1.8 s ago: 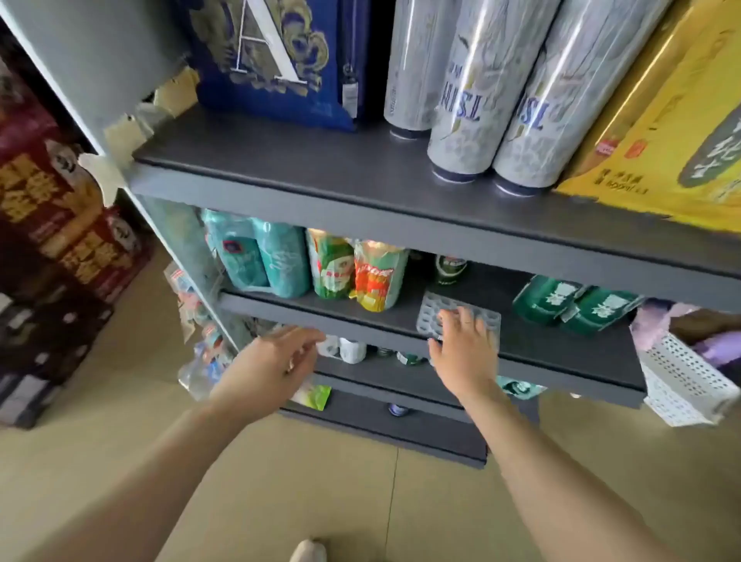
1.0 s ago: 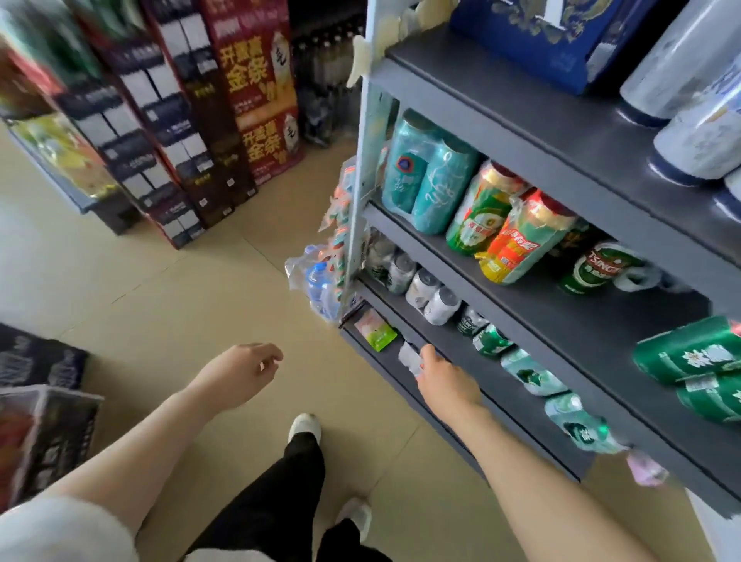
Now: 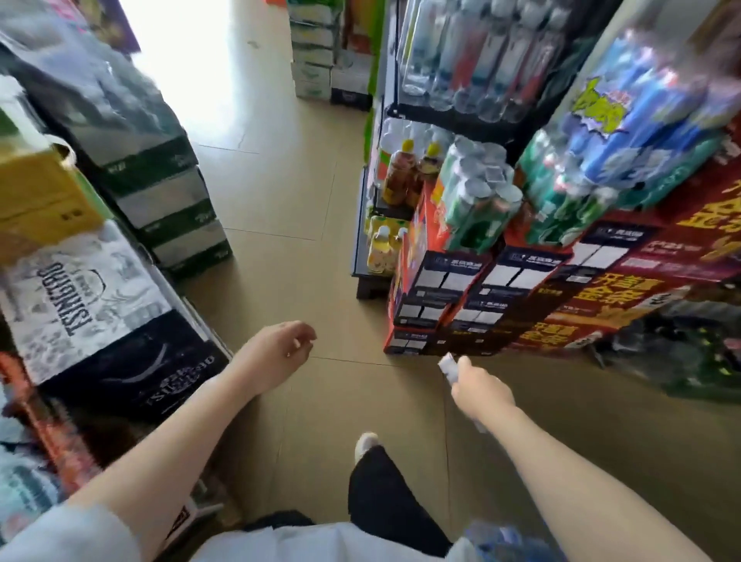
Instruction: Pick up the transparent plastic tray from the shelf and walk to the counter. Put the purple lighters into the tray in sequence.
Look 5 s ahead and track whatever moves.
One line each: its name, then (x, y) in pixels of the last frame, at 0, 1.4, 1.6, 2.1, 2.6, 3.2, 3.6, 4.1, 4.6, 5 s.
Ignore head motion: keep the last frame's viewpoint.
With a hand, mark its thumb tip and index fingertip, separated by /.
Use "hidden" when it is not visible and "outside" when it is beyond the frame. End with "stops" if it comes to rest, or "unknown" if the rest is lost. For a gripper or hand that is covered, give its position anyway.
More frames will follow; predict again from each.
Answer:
clear plastic tray with oval holes: (452, 373) (253, 22) outside outside outside outside outside outside outside outside
left hand: (309, 343)/(315, 337) (189, 19)/(190, 24) (153, 14)/(154, 20) outside outside outside outside outside outside outside
right hand: (460, 377)/(460, 368) (257, 20)/(258, 21) outside outside outside outside outside outside outside outside

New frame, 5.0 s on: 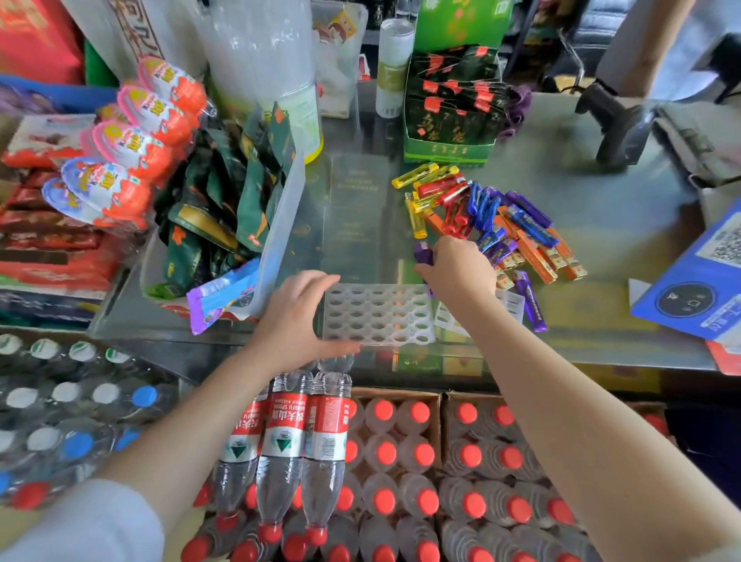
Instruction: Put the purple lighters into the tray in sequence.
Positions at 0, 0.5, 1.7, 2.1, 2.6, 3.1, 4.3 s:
clear plastic tray with oval holes: (379, 314) (395, 310) (386, 309) (421, 304) (422, 308) (406, 315) (431, 309)
purple lighter: (424, 253) (413, 246) (379, 265) stops
purple lighter: (500, 250) (500, 250) (500, 250) (489, 262) (491, 251) (400, 274) (380, 277)
purple lighter: (530, 301) (530, 301) (530, 301) (530, 301) (530, 301) (530, 301) (544, 287)
left hand: (363, 345)/(338, 276) (381, 341)/(356, 274) (367, 339)/(355, 272) (389, 330)/(380, 264) (387, 336)/(379, 267) (393, 345)/(370, 279) (399, 335)/(393, 269)
right hand: (423, 261)/(439, 265) (402, 246)/(402, 246) (371, 273)/(373, 253) (500, 261)/(496, 256) (480, 250)/(493, 246) (393, 289)/(394, 279) (559, 296)/(547, 285)

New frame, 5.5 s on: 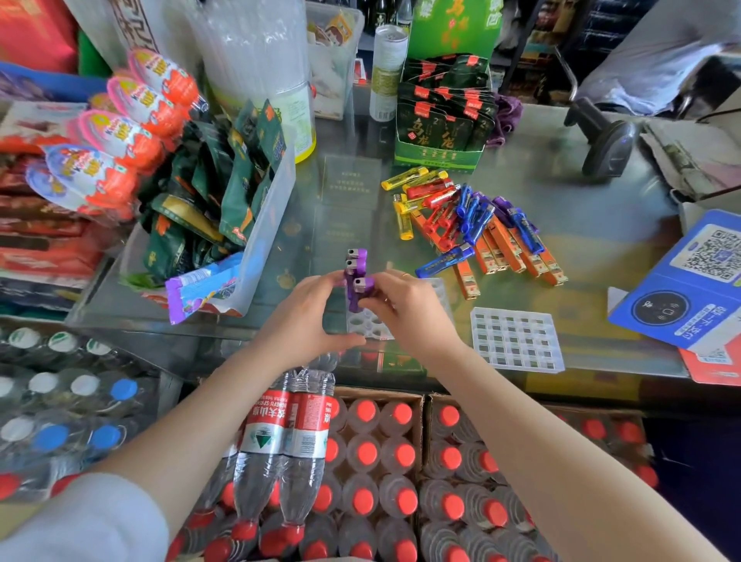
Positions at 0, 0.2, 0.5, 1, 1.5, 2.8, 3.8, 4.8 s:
clear plastic tray with oval holes: (396, 311) (396, 310) (401, 312) (410, 316) stops
clear plastic tray with square grid: (516, 340) (516, 340) (517, 344) (512, 295) (527, 300) stops
purple lighter: (513, 213) (513, 213) (513, 213) (513, 213) (508, 205) (559, 206) (558, 194) (431, 304)
purple lighter: hidden hidden hidden hidden (499, 214) (515, 203) (522, 164) (371, 325)
left hand: (368, 338)/(356, 271) (368, 339)/(358, 282) (368, 339)/(355, 275) (381, 343)/(370, 278) (428, 202)/(433, 182) (487, 193)/(487, 188) (482, 188)/(483, 177) (358, 312)/(358, 302)
right hand: (366, 298)/(369, 297) (357, 295)/(366, 290) (472, 348)/(482, 326) (492, 290)/(492, 269) (522, 213)/(508, 211) (570, 226)/(568, 216) (540, 214)/(532, 208) (421, 306)/(421, 293)

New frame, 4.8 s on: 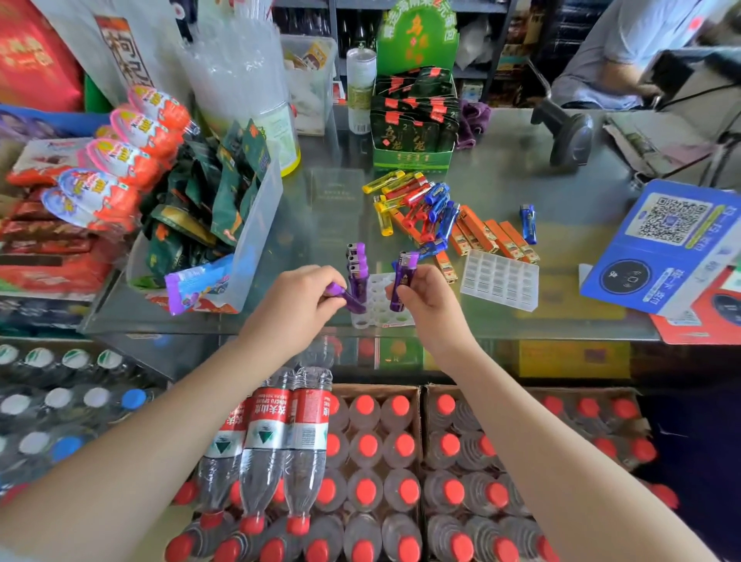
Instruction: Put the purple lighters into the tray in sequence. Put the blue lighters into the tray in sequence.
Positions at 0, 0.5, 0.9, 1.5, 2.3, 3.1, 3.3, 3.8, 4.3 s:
clear plastic tray with oval holes: (388, 301) (388, 301) (388, 301) (388, 301) (403, 292) (392, 276) (399, 278) (396, 286) (393, 295)
purple lighter: (403, 280) (403, 281) (410, 280) (413, 273) (363, 297) (353, 268) stops
purple lighter: (345, 297) (350, 296) (353, 294) (359, 292) (358, 274) stops
blue lighter: (426, 251) (426, 251) (426, 251) (426, 251) (426, 251) (426, 251) (408, 247) (391, 241) (377, 267)
left hand: (341, 297)/(341, 289) (348, 300)/(351, 290) (355, 297)/(358, 287) (358, 303)/(356, 294) (374, 332)/(359, 270) (368, 298)/(363, 248) (365, 296)/(362, 247) (361, 315)/(354, 274) (358, 316)/(356, 270)
right hand: (401, 291)/(399, 278) (401, 289)/(399, 278) (405, 287)/(407, 281) (409, 279)/(407, 271) (375, 311)/(368, 303) (371, 285)/(380, 272) (425, 237)/(422, 229) (402, 234)/(398, 235) (391, 264)/(380, 258)

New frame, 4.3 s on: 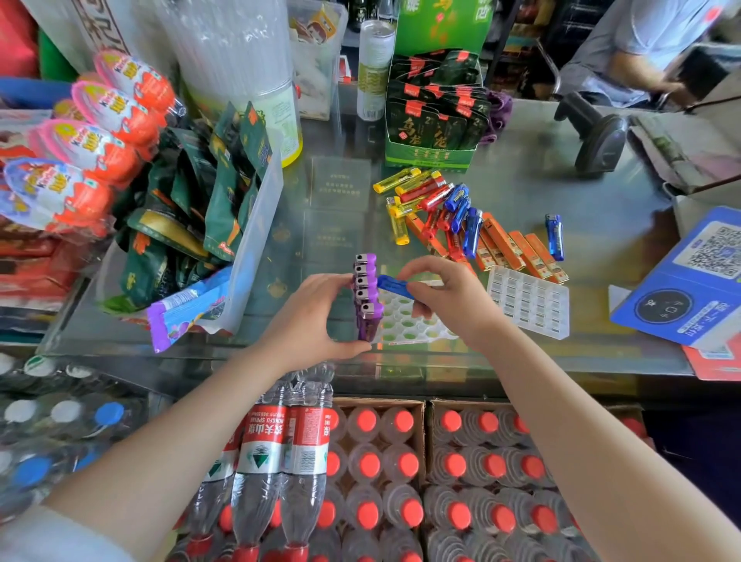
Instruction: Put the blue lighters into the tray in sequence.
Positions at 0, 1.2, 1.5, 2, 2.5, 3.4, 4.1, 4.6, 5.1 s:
clear plastic tray with oval holes: (410, 315) (413, 312) (422, 305) (428, 301) (417, 305) (408, 308) (412, 306) (439, 296) (446, 294)
blue lighter: (397, 287) (383, 265) (404, 249) stops
blue lighter: (471, 233) (471, 233) (471, 233) (477, 220) (432, 259) (404, 265) (397, 270) (398, 262) (398, 262)
left hand: (373, 342)/(370, 287) (376, 344)/(367, 285) (382, 333)/(377, 269) (392, 336)/(380, 273) (388, 335)/(377, 278) (386, 333)/(374, 274) (384, 330)/(375, 276) (402, 326)/(396, 266) (410, 324)/(405, 266)
right hand: (411, 283)/(399, 276) (377, 275)/(379, 256) (468, 237)/(461, 222) (477, 239)/(483, 241) (408, 273)/(414, 252) (392, 285)/(410, 257) (392, 291)/(409, 267) (558, 243)/(556, 226) (548, 231)/(552, 231)

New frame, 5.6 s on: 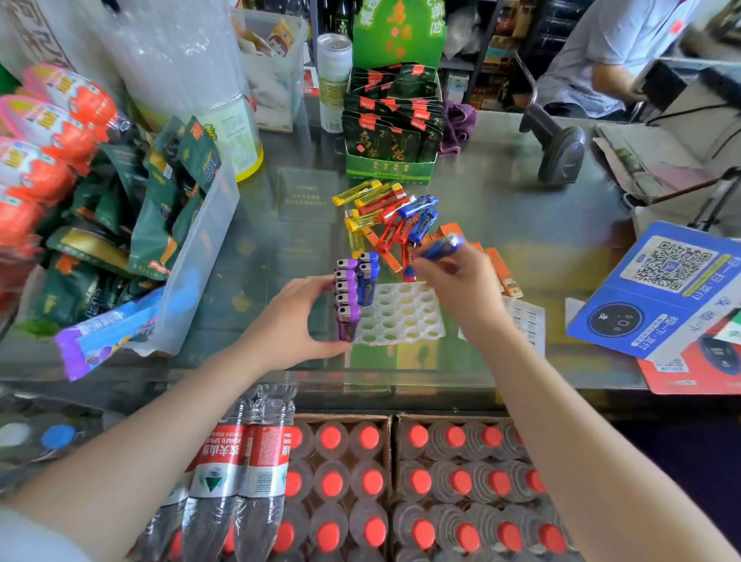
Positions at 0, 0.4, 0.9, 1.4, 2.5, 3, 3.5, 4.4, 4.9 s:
clear plastic tray with oval holes: (393, 313) (364, 329) (353, 329) (369, 309) (371, 307) (365, 314) (366, 308) (373, 307) (374, 307)
blue lighter: (433, 255) (360, 299) (338, 302) (342, 283) stops
blue lighter: (418, 206) (418, 206) (418, 206) (418, 206) (390, 183) (376, 280) (346, 301) stops
blue lighter: (423, 226) (423, 226) (423, 226) (423, 226) (423, 226) (423, 226) (423, 226) (423, 226) (423, 210)
left hand: (355, 344)/(351, 281) (333, 358)/(327, 300) (326, 356)/(320, 290) (331, 342)/(324, 278) (331, 337)/(325, 278) (331, 335)/(326, 277) (331, 336)/(327, 279) (334, 338)/(329, 273) (331, 340)/(323, 284)
right hand: (416, 264)/(417, 261) (353, 313)/(361, 300) (337, 306)/(356, 299) (412, 249)/(402, 247) (393, 209)/(403, 198) (367, 294)/(370, 293) (348, 314)/(349, 306) (416, 237)/(414, 243) (422, 220)/(430, 219)

